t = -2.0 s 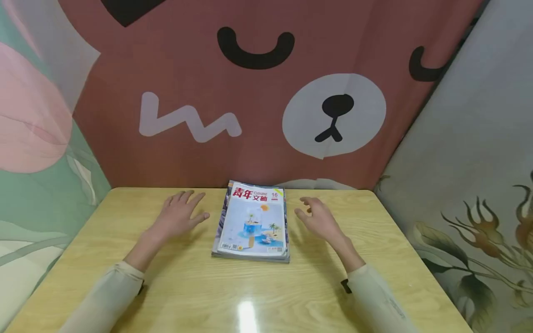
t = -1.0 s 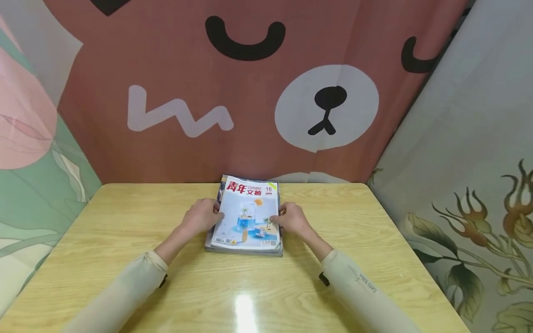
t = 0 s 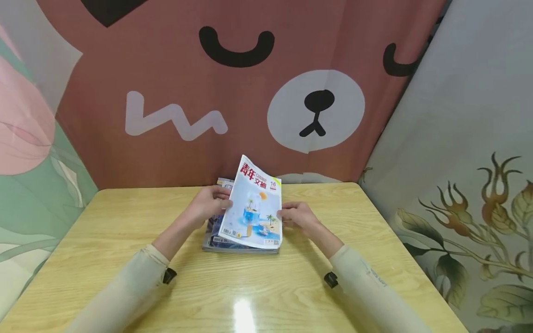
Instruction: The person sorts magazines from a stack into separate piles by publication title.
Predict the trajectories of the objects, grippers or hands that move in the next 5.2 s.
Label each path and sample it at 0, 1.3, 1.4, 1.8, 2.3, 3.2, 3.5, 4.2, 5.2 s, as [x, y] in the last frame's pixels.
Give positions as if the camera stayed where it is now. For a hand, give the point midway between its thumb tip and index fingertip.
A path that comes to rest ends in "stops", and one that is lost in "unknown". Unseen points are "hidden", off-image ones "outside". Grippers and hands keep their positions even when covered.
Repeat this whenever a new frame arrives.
white magazine with red title: [253, 206] [299, 198] [303, 200] [315, 208] [317, 209] stops
purple illustrated magazine: [233, 218] [233, 218] [233, 218] [233, 218] [233, 218] [233, 218] [233, 218] [246, 211] [250, 213]
left hand: [234, 199] [277, 195] [281, 197] [291, 206] [295, 207] [265, 196] [250, 200] [229, 203] [223, 205]
right hand: [281, 210] [327, 200] [330, 199] [338, 202] [341, 202] [304, 199] [286, 203] [274, 217] [276, 220]

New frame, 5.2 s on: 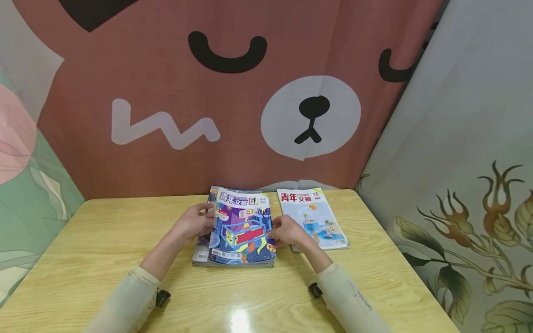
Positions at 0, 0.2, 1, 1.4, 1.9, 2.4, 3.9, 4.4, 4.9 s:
purple illustrated magazine: [242, 226] [245, 227] [260, 216] [290, 211] [311, 216] stops
left hand: [216, 215] [218, 219] [236, 211] [265, 206] [287, 213] [291, 214] [244, 206] [211, 205] [206, 223]
right hand: [271, 230] [273, 230] [290, 215] [317, 209] [337, 214] [340, 213] [287, 208] [272, 218] [272, 226]

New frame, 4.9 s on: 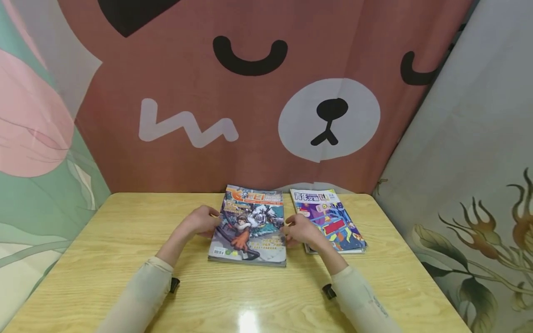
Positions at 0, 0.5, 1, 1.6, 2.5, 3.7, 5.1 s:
comic magazine with orange title: [251, 225] [251, 223] [253, 218] [250, 212] [189, 218] [176, 225] [174, 228]
left hand: [221, 220] [223, 222] [225, 217] [219, 212] [157, 214] [142, 222] [214, 224]
right hand: [286, 226] [284, 231] [285, 233] [285, 225] [225, 226] [210, 227] [283, 226]

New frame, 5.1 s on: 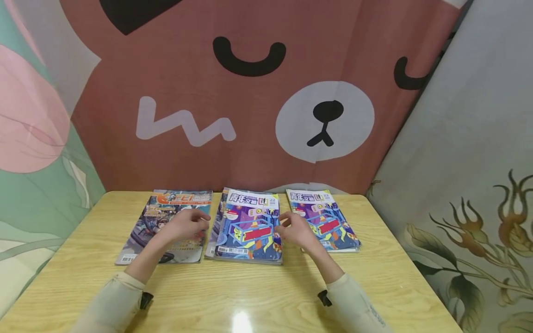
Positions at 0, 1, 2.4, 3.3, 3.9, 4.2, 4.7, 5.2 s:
purple illustrated magazine: [250, 225] [250, 224] [257, 214] [297, 210] [320, 215] [321, 216] stops
left hand: [211, 222] [221, 228] [230, 223] [273, 220] [300, 225] [303, 224] [301, 226] [275, 218]
right hand: [279, 225] [280, 240] [288, 232] [329, 218] [352, 220] [352, 220] [354, 224] [327, 213]

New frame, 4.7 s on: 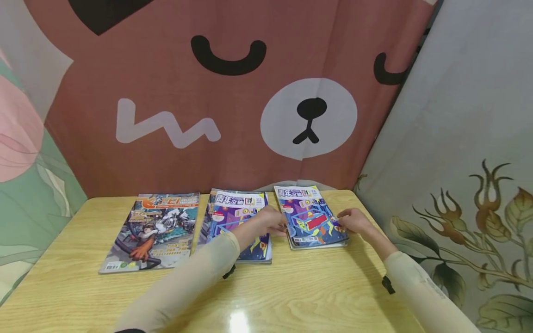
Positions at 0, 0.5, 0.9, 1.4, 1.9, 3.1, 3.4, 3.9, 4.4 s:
purple illustrated magazine: [237, 226] [237, 226] [237, 226] [237, 226] [238, 224] [245, 226] [246, 221] [246, 206] [264, 195]
left hand: [289, 224] [264, 217] [239, 215] [216, 213] [216, 216] [223, 227] [224, 224] [222, 212] [239, 204]
right hand: [342, 220] [314, 209] [281, 213] [266, 231] [267, 233] [273, 237] [276, 228] [278, 216] [298, 203]

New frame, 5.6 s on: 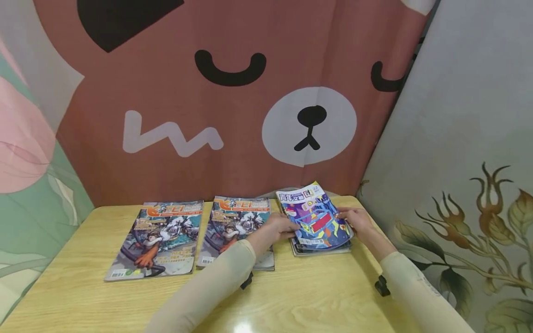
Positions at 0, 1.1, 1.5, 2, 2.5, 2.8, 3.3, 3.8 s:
left hand: [298, 225] [236, 211] [217, 214] [216, 220] [210, 224] [212, 229] [211, 233] [208, 234]
right hand: [340, 213] [297, 205] [278, 216] [277, 227] [272, 237] [273, 236] [274, 236] [271, 231]

